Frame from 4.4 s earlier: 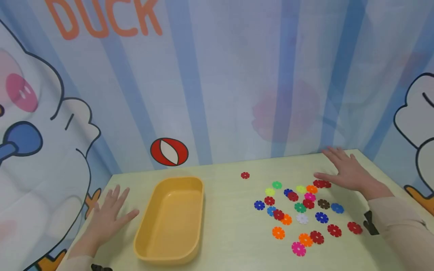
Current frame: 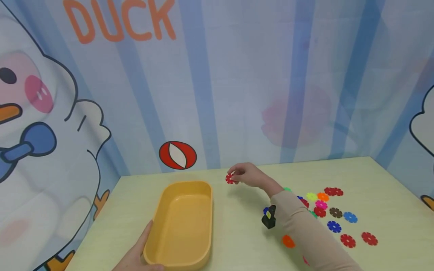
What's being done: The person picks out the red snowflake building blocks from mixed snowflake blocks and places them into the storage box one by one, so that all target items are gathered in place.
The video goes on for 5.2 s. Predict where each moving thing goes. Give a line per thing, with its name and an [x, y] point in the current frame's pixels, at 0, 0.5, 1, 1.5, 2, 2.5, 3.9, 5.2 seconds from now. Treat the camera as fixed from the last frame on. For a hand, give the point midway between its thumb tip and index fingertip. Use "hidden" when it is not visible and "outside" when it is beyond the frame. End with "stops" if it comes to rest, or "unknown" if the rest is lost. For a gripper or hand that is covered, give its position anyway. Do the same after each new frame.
red snowflake block: [230, 179] [202, 188] [182, 206] [169, 227] [166, 238] [168, 246] stops
right hand: [229, 173] [203, 182] [184, 199] [172, 217] [170, 227] [172, 233] [171, 223] [263, 204]

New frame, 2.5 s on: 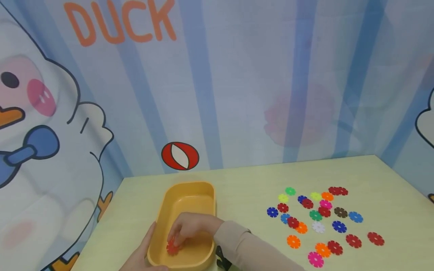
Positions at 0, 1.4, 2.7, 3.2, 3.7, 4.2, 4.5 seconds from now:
right hand: [176, 234] [175, 224] [267, 205] [280, 211] [282, 216] stops

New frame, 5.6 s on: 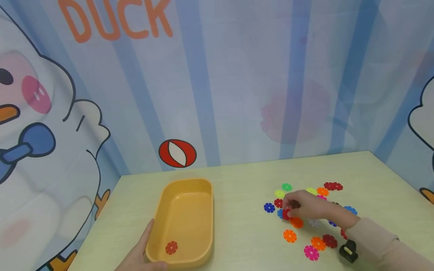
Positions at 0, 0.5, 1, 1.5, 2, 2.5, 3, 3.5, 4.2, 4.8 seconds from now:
red snowflake block: [288, 214] [260, 201] [225, 200] [195, 198] [178, 208] [172, 214] [170, 224] [175, 230] stops
right hand: [279, 207] [256, 196] [223, 194] [197, 192] [180, 201] [176, 206] [175, 214] [179, 219] [178, 219] [177, 212]

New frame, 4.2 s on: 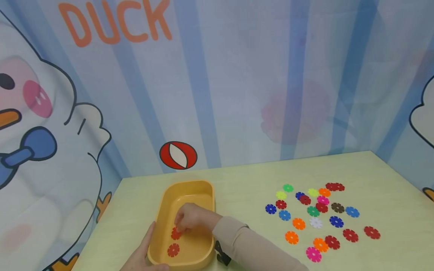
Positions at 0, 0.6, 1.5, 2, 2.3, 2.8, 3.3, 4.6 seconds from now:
right hand: [180, 221] [178, 214] [225, 200] [255, 196] [265, 196] [272, 198] [273, 199] [274, 200]

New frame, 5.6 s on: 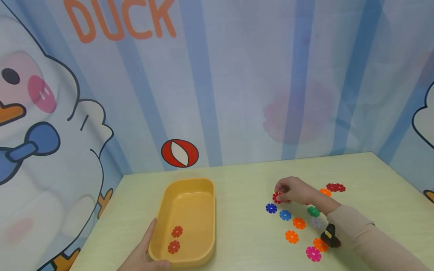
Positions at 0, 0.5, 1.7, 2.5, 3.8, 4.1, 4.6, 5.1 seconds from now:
red snowflake block: [277, 197] [251, 195] [187, 229] [183, 244] [187, 250] stops
right hand: [271, 192] [248, 190] [188, 219] [183, 233] [188, 237] [186, 234] [188, 219] [218, 209]

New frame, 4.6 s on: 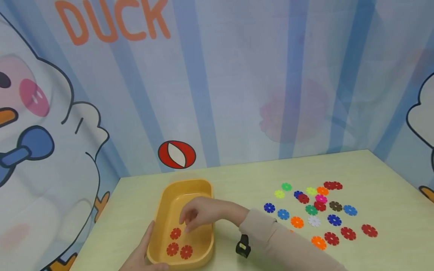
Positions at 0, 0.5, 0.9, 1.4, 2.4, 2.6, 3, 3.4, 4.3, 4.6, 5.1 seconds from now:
red snowflake block: [303, 199] [303, 199] [303, 199] [303, 199] [303, 199] [303, 198] [303, 197] [303, 196] [295, 194] [284, 196] [258, 200]
right hand: [186, 221] [216, 209] [248, 199] [277, 189] [293, 191] [294, 192] [293, 194] [293, 194] [287, 190] [276, 190] [254, 195]

